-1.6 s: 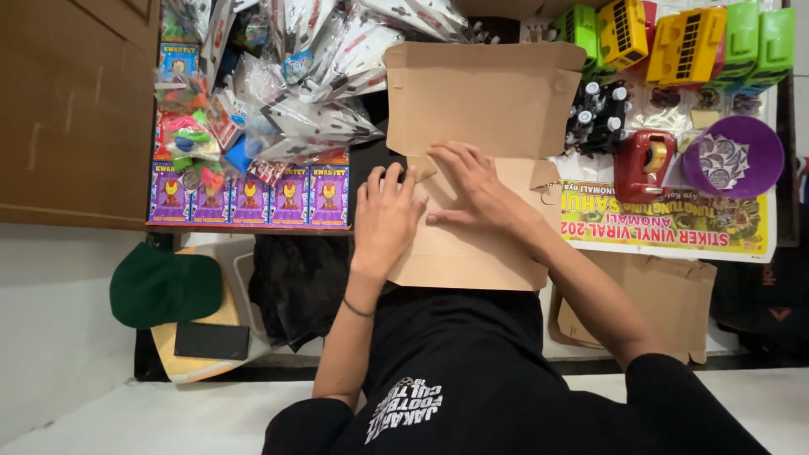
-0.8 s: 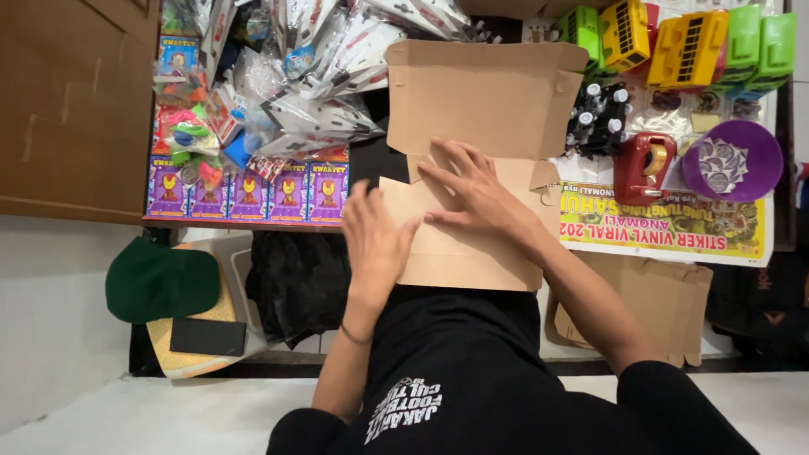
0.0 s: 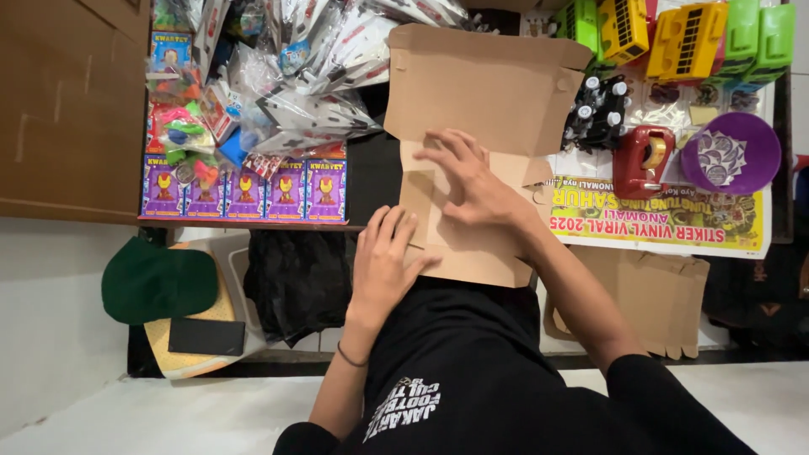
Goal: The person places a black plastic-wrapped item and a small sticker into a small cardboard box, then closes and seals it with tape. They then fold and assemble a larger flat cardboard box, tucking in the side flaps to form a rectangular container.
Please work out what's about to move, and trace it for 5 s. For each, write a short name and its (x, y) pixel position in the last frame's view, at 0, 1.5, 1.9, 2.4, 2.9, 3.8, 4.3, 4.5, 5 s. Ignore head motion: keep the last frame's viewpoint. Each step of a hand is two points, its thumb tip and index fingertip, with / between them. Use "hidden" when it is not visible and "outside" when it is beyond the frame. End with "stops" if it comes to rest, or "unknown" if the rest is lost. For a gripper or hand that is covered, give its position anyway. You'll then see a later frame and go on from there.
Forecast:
brown foldable cardboard box: (475, 157) (474, 159) (495, 139) (489, 116) (491, 117) (485, 114) (482, 121) (483, 126) (482, 143)
left hand: (438, 258)/(416, 219) (389, 266)/(364, 244) (395, 244)/(377, 217) (403, 202)/(390, 191) (416, 222)/(403, 203) (405, 204)/(386, 184) (437, 207)/(416, 179) (484, 281)/(492, 201) (473, 240)/(480, 234)
right hand: (436, 212)/(413, 153) (559, 102)/(602, 73) (618, 67)/(632, 50) (478, 170)/(480, 150) (408, 237)/(405, 190) (451, 242)/(452, 195) (514, 170)/(523, 156) (553, 129)/(595, 102) (502, 163)/(495, 144)

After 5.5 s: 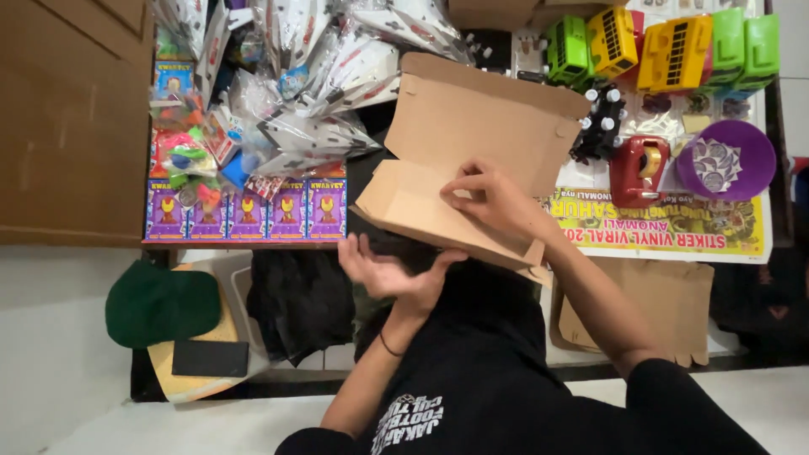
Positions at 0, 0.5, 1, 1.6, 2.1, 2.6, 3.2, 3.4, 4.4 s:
brown foldable cardboard box: (463, 174) (446, 188) (415, 204) (413, 206) (413, 226) (418, 233) (418, 207) (417, 203) (372, 218)
left hand: (462, 244)/(355, 247) (356, 255)/(382, 217) (326, 227)/(348, 196) (330, 236)/(348, 204) (315, 246)/(343, 213) (317, 240)/(345, 210) (301, 241)/(328, 213) (299, 240)/(327, 211) (314, 218)/(353, 180)
right hand: (452, 205)/(444, 192) (407, 231)/(416, 224) (392, 201)/(375, 220) (379, 231)/(369, 209) (375, 286)/(358, 230) (394, 260)/(376, 229) (391, 249)/(375, 225) (392, 243)/(376, 221) (504, 217)/(510, 214)

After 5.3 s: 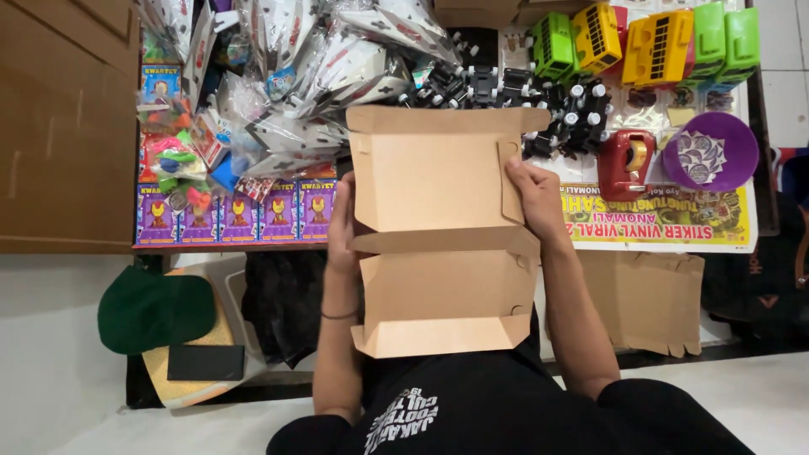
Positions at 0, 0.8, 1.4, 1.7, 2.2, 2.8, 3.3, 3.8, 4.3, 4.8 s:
left hand: (339, 183)/(360, 166) (376, 187)/(385, 183) (391, 194)/(392, 194) (398, 207)/(389, 196) (369, 172)/(382, 173) (344, 135)/(374, 100) (327, 120)/(384, 107) (374, 130)/(383, 124) (369, 126)/(384, 124) (405, 175)/(398, 147)
right hand: (507, 160)/(501, 179) (496, 161)/(497, 188) (511, 154)/(511, 186) (506, 155)/(510, 186) (547, 132)/(499, 137) (519, 104)/(514, 108) (514, 106)/(516, 117) (508, 110)/(510, 117) (508, 111)/(510, 104) (499, 130)/(498, 138)

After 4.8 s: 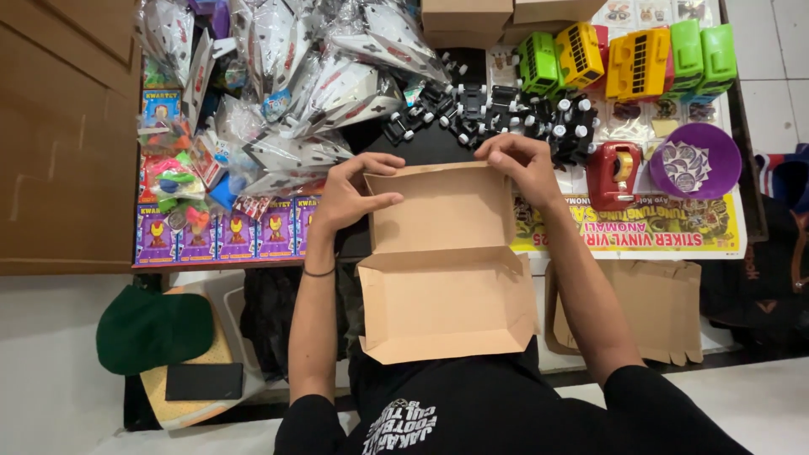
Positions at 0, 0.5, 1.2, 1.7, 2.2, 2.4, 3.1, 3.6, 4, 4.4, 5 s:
brown foldable cardboard box: (444, 259) (444, 266) (439, 259) (424, 251) (428, 257) (426, 258) (437, 225) (429, 225) (437, 226) (432, 221) (425, 222)
left hand: (401, 199)/(394, 173) (404, 184)/(410, 182) (388, 165)/(366, 170) (367, 156)/(354, 157) (366, 163)/(356, 167) (363, 162)/(352, 165) (350, 118)/(334, 125) (475, 162)/(466, 151) (475, 159)/(476, 146) (481, 143)/(479, 129) (461, 151)/(461, 141)
right hand: (490, 154)/(489, 161) (485, 167)/(467, 176) (489, 144)/(501, 166) unknown

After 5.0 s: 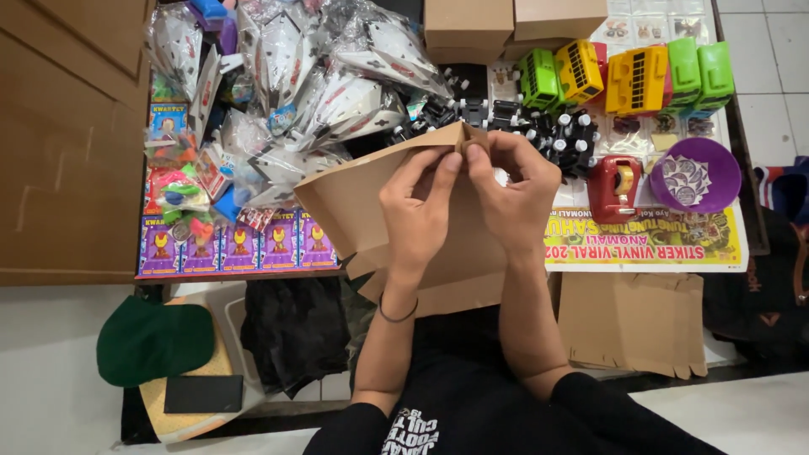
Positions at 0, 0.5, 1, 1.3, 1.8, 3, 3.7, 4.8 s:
brown foldable cardboard box: (423, 230) (424, 233) (425, 236) (425, 236) (422, 238) (419, 236) (420, 247) (442, 231)
left hand: (457, 159)/(457, 149) (462, 160)/(459, 152) (459, 162)/(456, 154) (448, 161)/(448, 156) (448, 164)/(444, 160) (437, 163)/(437, 144) (456, 170)/(446, 152) (447, 179)/(427, 154)
right hand: (472, 147)/(476, 143) (470, 147)/(470, 147) (466, 153)/(467, 157) (468, 163)/(465, 148) (470, 161)/(463, 155) (446, 169)/(445, 156) (461, 161)/(453, 142) (539, 128)/(536, 123)

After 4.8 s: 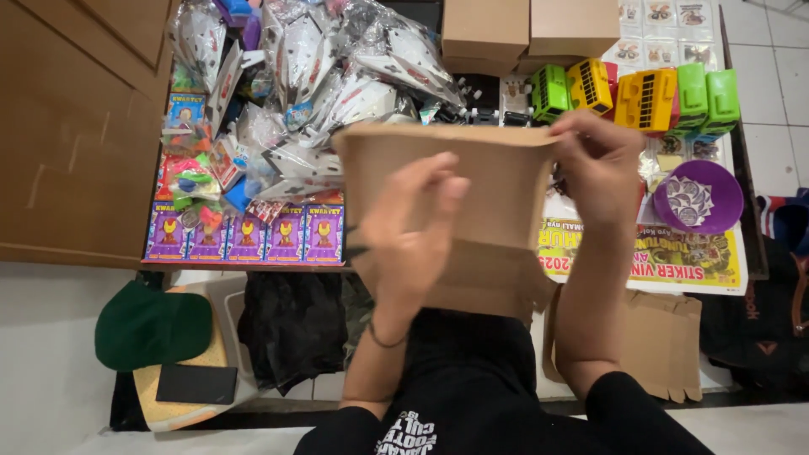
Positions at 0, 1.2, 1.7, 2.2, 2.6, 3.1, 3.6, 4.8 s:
brown foldable cardboard box: (450, 234) (445, 197) (456, 191) (442, 138) (447, 133) (446, 145) stops
left hand: (462, 179)/(444, 153) (386, 202)/(324, 162) (401, 255)/(342, 220) (452, 271)/(433, 251) (476, 264)/(453, 229) (452, 255)/(446, 251) (445, 250)/(446, 246) (442, 255)/(449, 237)
right hand: (551, 138)/(548, 133) (536, 210)/(550, 160) (561, 135)/(560, 116) unknown

